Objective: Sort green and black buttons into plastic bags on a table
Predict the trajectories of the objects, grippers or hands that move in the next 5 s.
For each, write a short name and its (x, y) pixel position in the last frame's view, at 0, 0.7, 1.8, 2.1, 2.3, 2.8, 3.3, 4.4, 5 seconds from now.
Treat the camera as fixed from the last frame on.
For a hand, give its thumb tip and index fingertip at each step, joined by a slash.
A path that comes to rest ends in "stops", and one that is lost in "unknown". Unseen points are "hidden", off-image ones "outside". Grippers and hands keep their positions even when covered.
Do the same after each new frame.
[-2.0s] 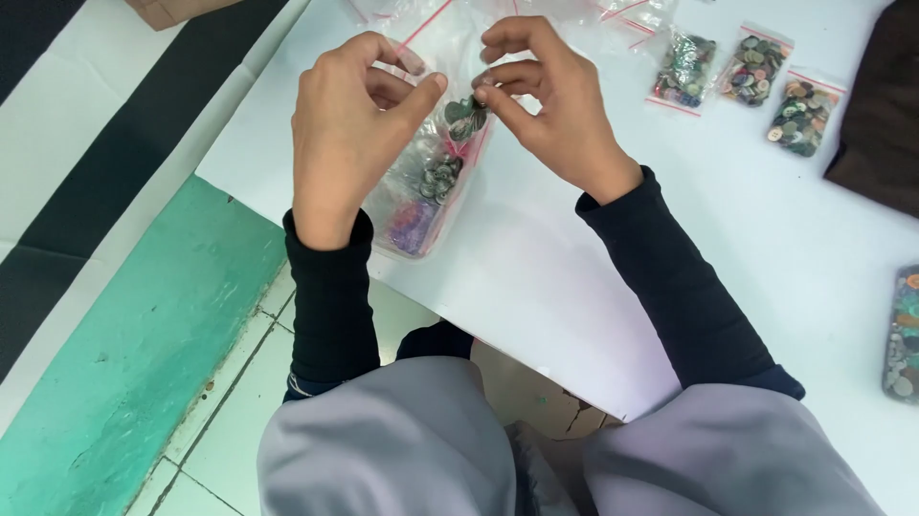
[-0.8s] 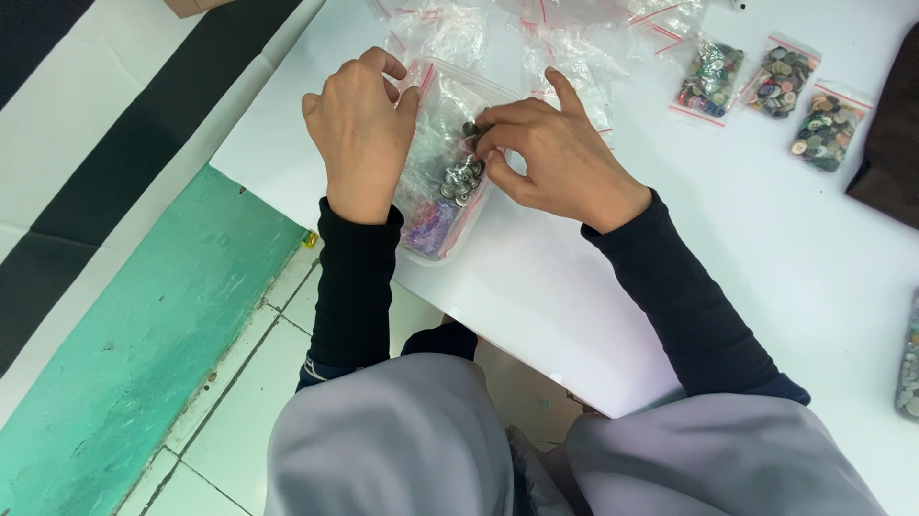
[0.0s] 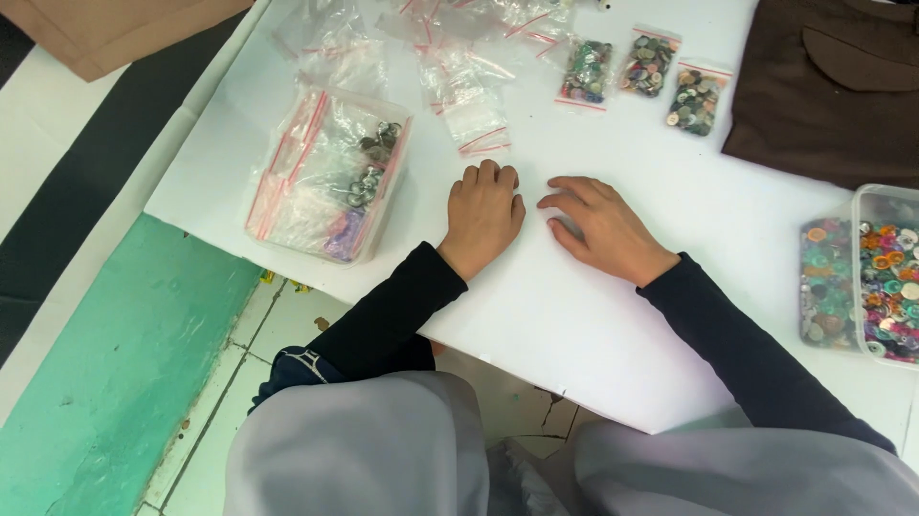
left hand: (513, 201)/(508, 191) (718, 236)/(742, 217) (791, 276)/(823, 240) (870, 254)/(877, 240) outside (898, 245)/(889, 236) (822, 287)/(880, 228) (824, 265)/(862, 250) (896, 240)/outside
right hand: (550, 220)/(544, 204) (738, 286)/(755, 262) (854, 302)/(865, 245) outside outside outside (910, 279)/outside (879, 307)/(888, 268) outside

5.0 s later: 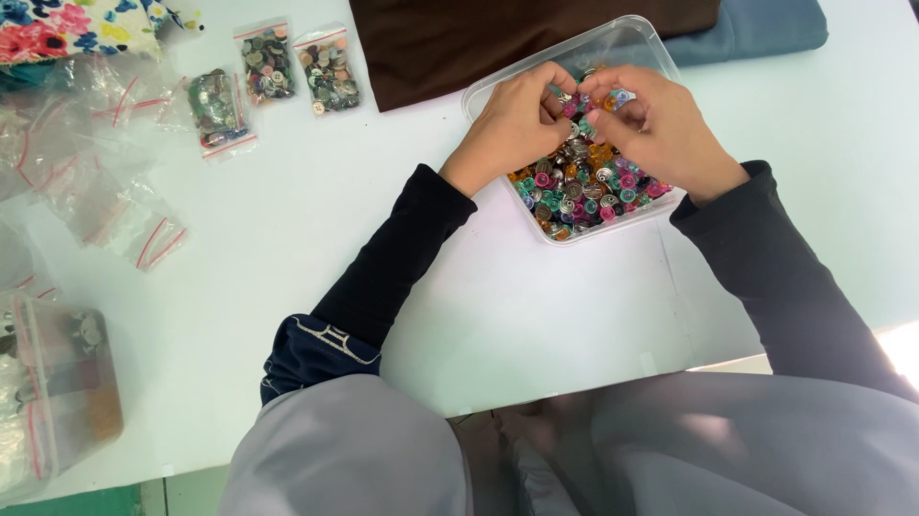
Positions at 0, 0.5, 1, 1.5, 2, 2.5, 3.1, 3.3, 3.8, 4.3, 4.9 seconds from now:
orange button: hidden hidden hidden hidden (561, 79) (387, 145) (384, 186) (385, 187) (466, 103) hidden hidden
translucent green button: hidden hidden hidden hidden hidden (479, 123) (416, 175) (409, 181) (396, 185) (382, 188) (382, 188)
left hand: (561, 123)/(573, 99) (559, 165)/(561, 139) (538, 125)/(566, 95) (556, 145)/(562, 139) (569, 94)/(573, 78) (393, 151)/(388, 142) (392, 195)/(391, 176) (388, 196)/(387, 166) (472, 122)/(470, 91) (532, 130)/(546, 146) (464, 108)/(463, 94)
right hand: (594, 115)/(585, 93) (581, 162)/(576, 149) (596, 131)/(585, 125) (576, 151)/(566, 135) (608, 98)/(625, 130) (494, 128)/(482, 118) (415, 177)/(404, 166) (415, 186)/(403, 167) (515, 131)/(486, 121) (562, 153)/(568, 152) (553, 79)/(589, 129)

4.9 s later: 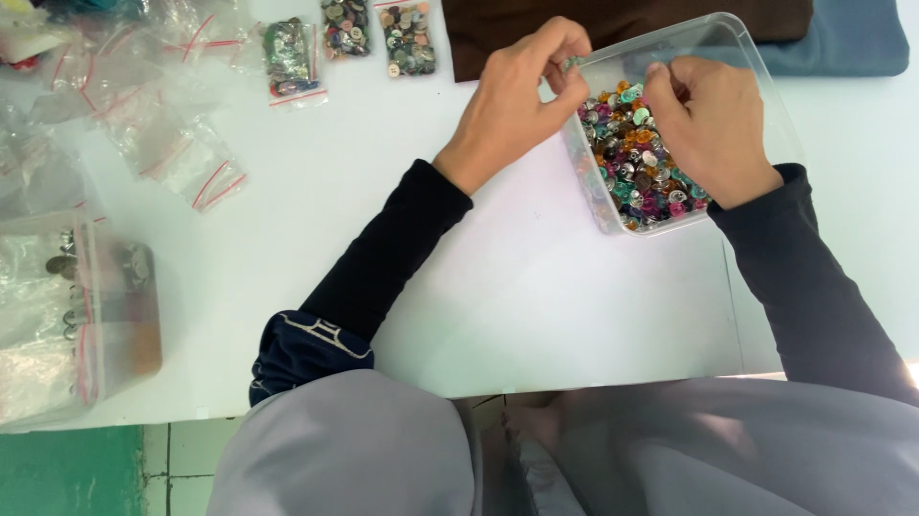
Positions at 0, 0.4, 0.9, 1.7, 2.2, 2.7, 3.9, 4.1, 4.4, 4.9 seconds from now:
translucent green button: (574, 63) (432, 141) (403, 160) stops
translucent green button: hidden (493, 130) (452, 157) (499, 144) (494, 153) stops
left hand: (574, 78)/(580, 63) (437, 145)/(437, 143) (390, 156)/(406, 158) (394, 164)/(407, 154) (410, 158)/(412, 141) (618, 150)/(620, 137) (601, 161)/(620, 166) (607, 159)/(619, 166) (608, 165)/(620, 158) (637, 146)/(651, 157)
right hand: (656, 65)/(686, 120) (498, 138)/(474, 125) (458, 160)/(448, 157) (504, 150)/(496, 142) (498, 157)/(486, 132) (636, 159)/(663, 154) (661, 188)/(654, 161) (661, 179)/(654, 161) (668, 159)/(658, 147) (682, 131)/(666, 130)

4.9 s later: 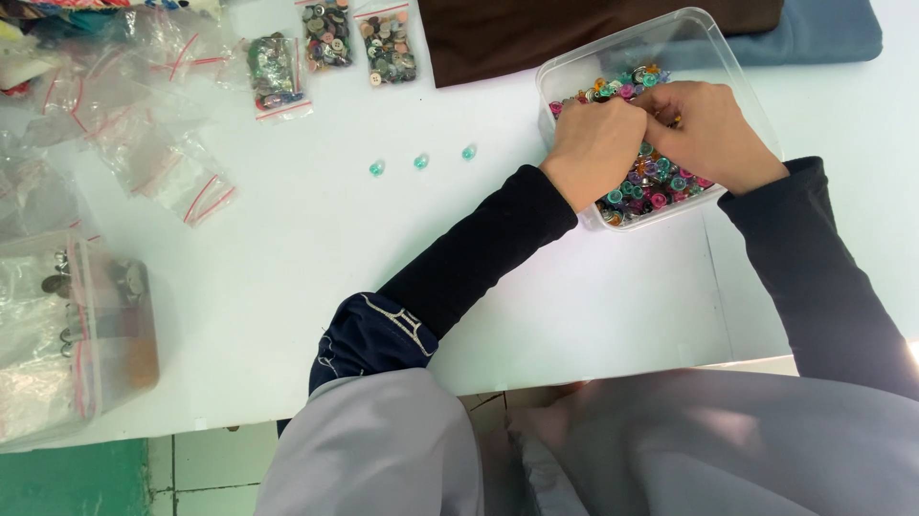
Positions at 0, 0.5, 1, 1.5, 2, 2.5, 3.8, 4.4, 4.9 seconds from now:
translucent green button: (468, 152) (468, 152) (468, 152) (468, 152) (468, 152) (468, 152) (485, 147) stops
translucent green button: hidden (543, 83) hidden hidden hidden (328, 176) hidden (325, 176) (325, 176)
translucent green button: hidden (595, 70) (526, 131) (478, 172) (431, 104) (438, 116) hidden hidden hidden
left hand: (606, 139)/(620, 148) (553, 95)/(548, 91) (350, 172)/(360, 170) (337, 173)/(346, 173) (327, 176)/(336, 171) (337, 187)/(339, 164) (391, 170)/(383, 162) (434, 156)/(430, 154) (439, 162)/(427, 142)
right hand: (643, 121)/(628, 121) (591, 73)/(592, 62) (459, 179)/(453, 171) (475, 180)/(478, 171) (427, 115)/(436, 104) (437, 122)/(441, 119) (505, 137)/(498, 145) (492, 138)/(492, 131) (496, 142)/(491, 137)

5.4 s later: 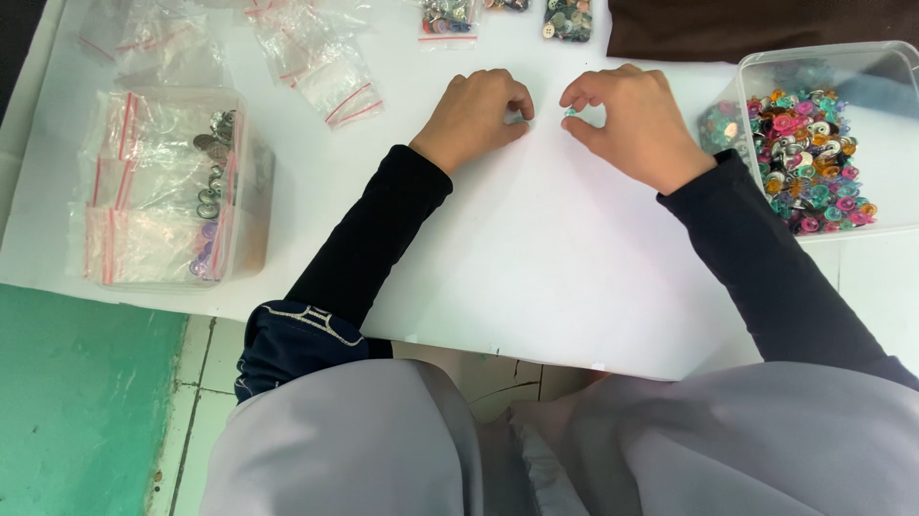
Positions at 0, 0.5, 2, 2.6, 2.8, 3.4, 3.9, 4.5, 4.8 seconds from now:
translucent green button: (570, 113) (551, 121) hidden (552, 122) stops
left hand: (520, 122)/(525, 123) (509, 121)/(517, 115) (555, 123)/(560, 103) (757, 162)/(780, 143) (769, 187)/(771, 189) (736, 168)/(739, 158) (757, 164)/(738, 158) (788, 150)/(756, 136) (821, 147)/(771, 146)
right hand: (567, 121)/(566, 109) (550, 130)/(551, 112) (600, 111)/(606, 101) (781, 169)/(798, 126) (766, 238)/(771, 188) (796, 184)/(775, 161) (837, 163)/(810, 132) (858, 156)/(833, 120) (859, 135)/(832, 117)

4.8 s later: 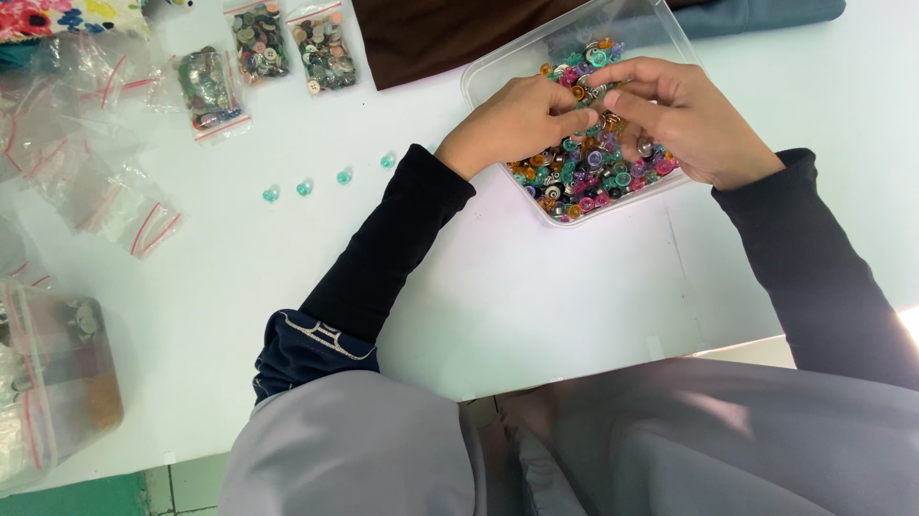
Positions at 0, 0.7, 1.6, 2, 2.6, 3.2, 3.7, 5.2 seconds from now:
translucent green button: hidden (593, 95) (448, 155) (396, 176) stops
translucent green button: hidden (608, 91) (429, 187) (449, 166) (439, 165) stops
left hand: (596, 114)/(547, 132) (612, 113)/(593, 73) (391, 196)/(388, 190) (403, 179)/(403, 180) (407, 146)/(392, 152) (565, 158)/(575, 154) (575, 154)/(571, 129) (579, 92)/(581, 95)
right hand: (607, 100)/(586, 87) (609, 102)/(595, 84) (436, 196)/(417, 181) (458, 173)/(447, 161) (434, 184)/(419, 171) (590, 189)/(595, 155) (586, 169)/(589, 136) (616, 85)/(628, 113)

